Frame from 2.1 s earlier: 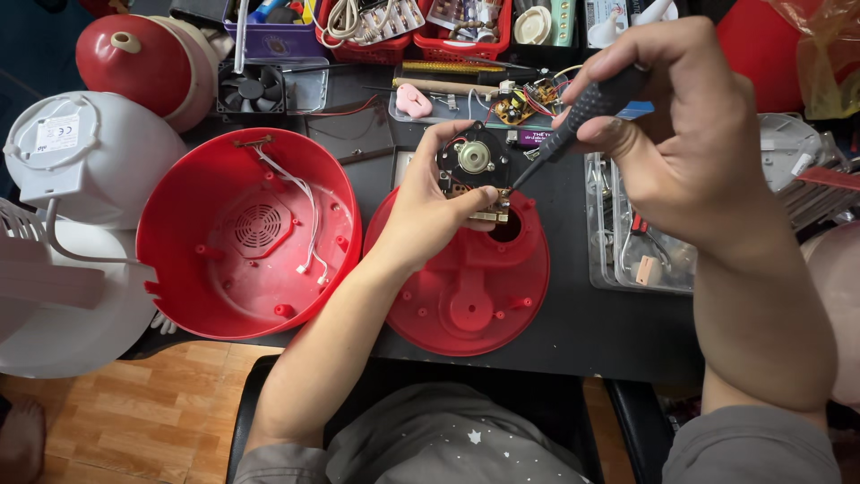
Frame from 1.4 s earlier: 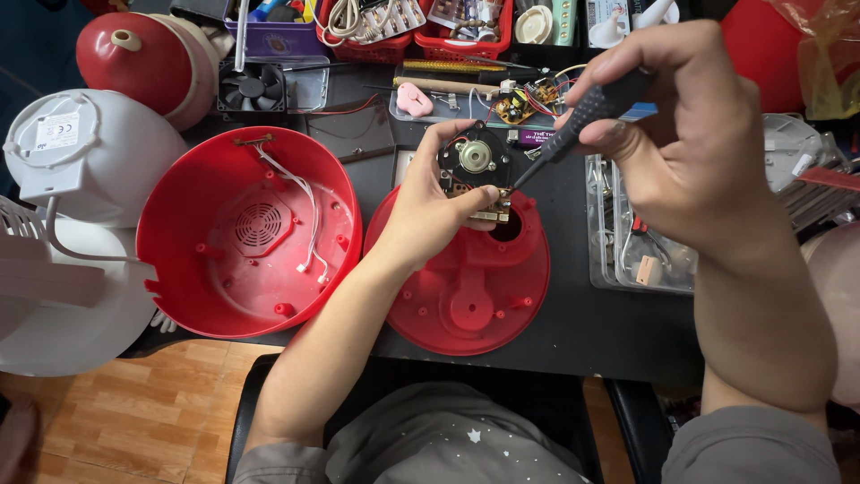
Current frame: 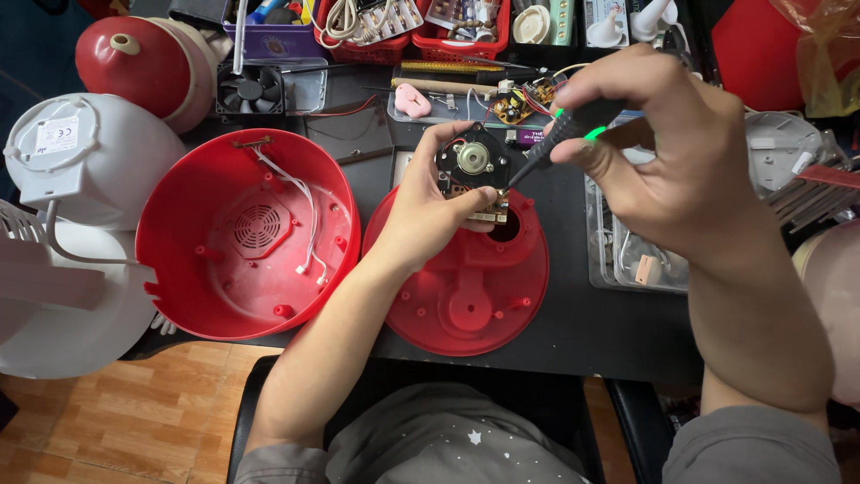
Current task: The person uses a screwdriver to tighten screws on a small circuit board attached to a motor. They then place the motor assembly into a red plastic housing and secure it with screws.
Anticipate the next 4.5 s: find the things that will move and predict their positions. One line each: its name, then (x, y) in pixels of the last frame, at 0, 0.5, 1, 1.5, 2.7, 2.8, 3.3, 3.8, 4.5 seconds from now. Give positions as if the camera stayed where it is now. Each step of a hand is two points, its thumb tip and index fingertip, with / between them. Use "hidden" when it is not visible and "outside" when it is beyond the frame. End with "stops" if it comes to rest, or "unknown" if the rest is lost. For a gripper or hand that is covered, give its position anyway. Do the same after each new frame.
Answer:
black screwdriver with green light: (567, 132) (567, 117) (569, 110) (575, 115) (561, 141) (561, 142) (566, 148) (568, 149) (558, 155)
left hand: (493, 191)/(474, 128) (493, 190)/(472, 128) (494, 191)/(475, 129) (493, 191)/(474, 126) (493, 193)/(474, 124) (493, 192)/(474, 124) (494, 190)/(474, 122) (492, 182)/(466, 119) (486, 180)/(458, 121)
right hand: (548, 146)/(578, 90) (550, 136)/(568, 55) (598, 106)/(578, 50) (567, 126)/(606, 71) (546, 154)/(572, 108) (546, 160)/(573, 111) (552, 168)/(583, 119) (576, 164)/(591, 110) (569, 157)/(576, 133)

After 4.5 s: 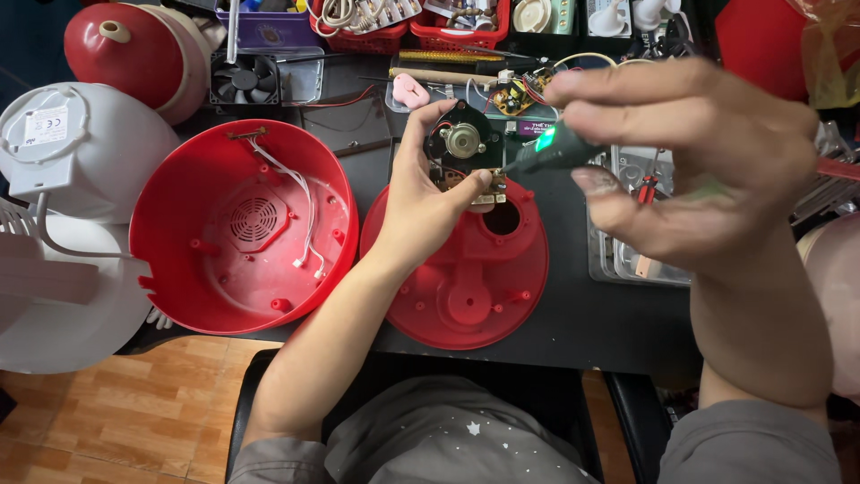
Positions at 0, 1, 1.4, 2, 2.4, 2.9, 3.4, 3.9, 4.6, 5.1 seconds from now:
black screwdriver with green light: (562, 144) (563, 141) (570, 134) (580, 140) (589, 141) (579, 133) (571, 115) (563, 122) (556, 134) (558, 133)
motor assembly with circuit board: (465, 155) (464, 153) (467, 154) (457, 147) (453, 143) (447, 138) (457, 145) (461, 147) stops
left hand: (486, 172)/(458, 111) (486, 168)/(455, 108) (489, 170)/(460, 109) (477, 161)/(446, 103) (475, 157)/(434, 100) (465, 151)/(420, 91) (475, 159)/(445, 105) (478, 161)/(452, 106) stops
right hand: (573, 146)/(581, 121) (559, 163)/(575, 106) (546, 166)/(588, 97) (567, 161)/(608, 127) (576, 186)/(623, 119) (554, 178)/(575, 150) (573, 142)/(578, 63) (570, 121)/(573, 94) (558, 144)/(581, 115) (565, 166)/(584, 113)

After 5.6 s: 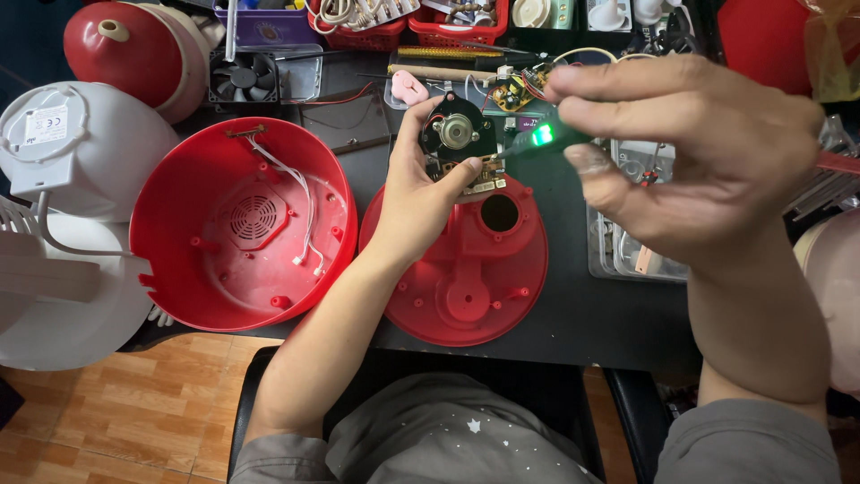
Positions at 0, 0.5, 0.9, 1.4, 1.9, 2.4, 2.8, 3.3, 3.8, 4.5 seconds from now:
black screwdriver with green light: (551, 134) (559, 140) (546, 159) (536, 163) (536, 146) (538, 142) (535, 150) (539, 155) (576, 116) (638, 81)
left hand: (474, 160)/(451, 103) (475, 162)/(450, 104) (473, 157)/(443, 101) (469, 154)/(437, 97) (469, 154)/(439, 96) (469, 154)/(438, 97) (470, 155)/(441, 99) (472, 157)/(445, 101) (434, 146)/(426, 92) (427, 170)/(432, 90)
right hand: (563, 127)/(574, 117) (562, 153)/(585, 139) (552, 168)/(562, 154) (529, 206)/(545, 182) (545, 178)/(549, 140) (553, 149)/(542, 129) (548, 164)/(550, 143) (543, 167)/(553, 149) (588, 117)/(595, 102) (673, 94)/(716, 64)

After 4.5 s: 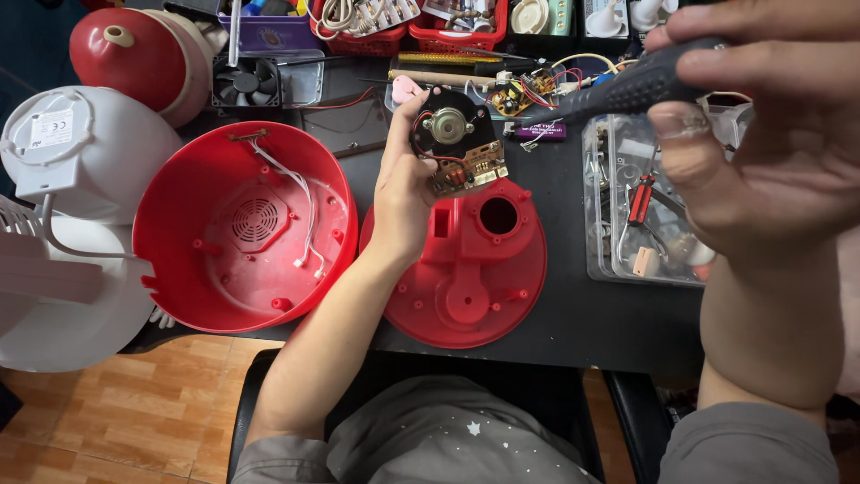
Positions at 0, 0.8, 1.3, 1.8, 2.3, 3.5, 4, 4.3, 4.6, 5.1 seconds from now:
black screwdriver with green light: (632, 86) (606, 93) (639, 74) (572, 63) hidden hidden (563, 84) (556, 87) (561, 82) (575, 67)
motor assembly with circuit board: (456, 140) (467, 142) (441, 129) (381, 115) (358, 113) (554, 242) (565, 299) (556, 278) (534, 199) (492, 145)
round red molded housing plate: (456, 258) (456, 258) (456, 258) (456, 258) (456, 258) (481, 266) (492, 271) stops
left hand: (427, 173)/(432, 94) (448, 149)/(449, 95) (421, 140)/(413, 85) (371, 134)/(330, 88) (348, 131)/(300, 95) (526, 248)/(563, 192) (537, 304)/(592, 249) (526, 281)/(574, 229) (505, 208)/(533, 145) (464, 172)/(467, 100)
right hand: (666, 98)/(707, 69) (629, 96)/(664, 72) (676, 98)/(717, 79) (586, 64)/(601, 24) (428, 137)/(436, 117) (454, 189)/(436, 188) (476, 150)/(465, 147) (482, 140)/(477, 152) (483, 138)/(480, 144) (529, 53)/(520, 49)

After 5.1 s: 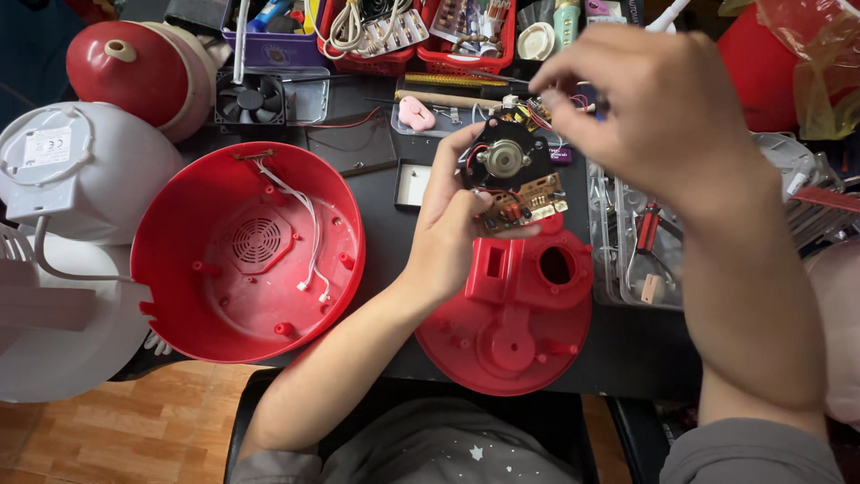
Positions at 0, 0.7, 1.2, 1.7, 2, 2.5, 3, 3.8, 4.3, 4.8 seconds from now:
black screwdriver with green light: (598, 105) hidden hidden hidden hidden hidden hidden hidden hidden (658, 179)
left hand: (483, 203)/(486, 131) (501, 199)/(482, 123) (499, 198)/(480, 122) (503, 205)/(486, 125) (503, 207)/(488, 126) (511, 205)/(500, 127) (506, 212)/(503, 129) stops
right hand: (552, 89)/(543, 85) (525, 184)/(502, 189) (527, 176)/(501, 184) (528, 183)/(511, 187) (527, 182)/(522, 188) (526, 184)/(529, 186) (522, 197)/(519, 196) (556, 186)/(516, 197) (602, 175)/(557, 167) (683, 187)/(698, 187)

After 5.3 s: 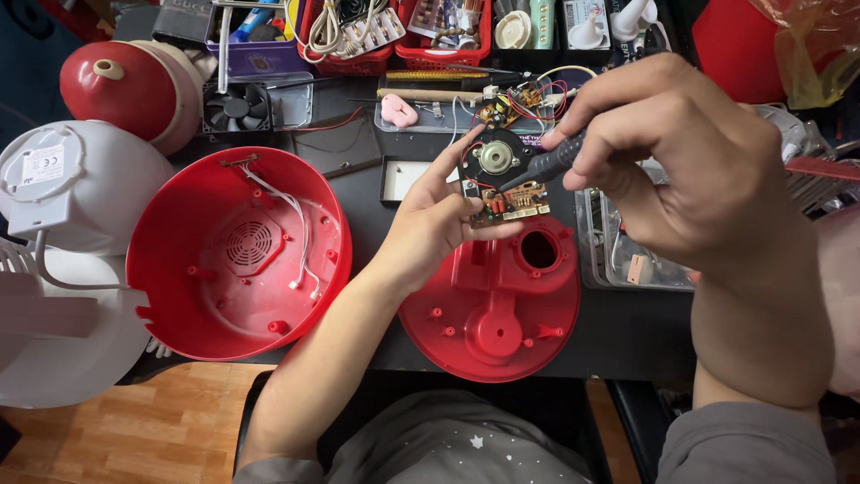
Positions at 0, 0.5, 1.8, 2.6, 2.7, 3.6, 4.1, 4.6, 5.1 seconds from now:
black screwdriver with green light: (556, 160) (547, 162) (541, 163) (550, 169) (553, 163) (550, 178) (541, 169) (545, 165) (548, 170)
right hand: (557, 145)/(584, 161) (559, 141)/(577, 161) (554, 164)/(551, 137) (526, 198)/(551, 144) (514, 207)/(561, 137) (577, 166)/(572, 167) (570, 161)/(538, 140) (538, 179)/(566, 137) (526, 185)/(566, 136)

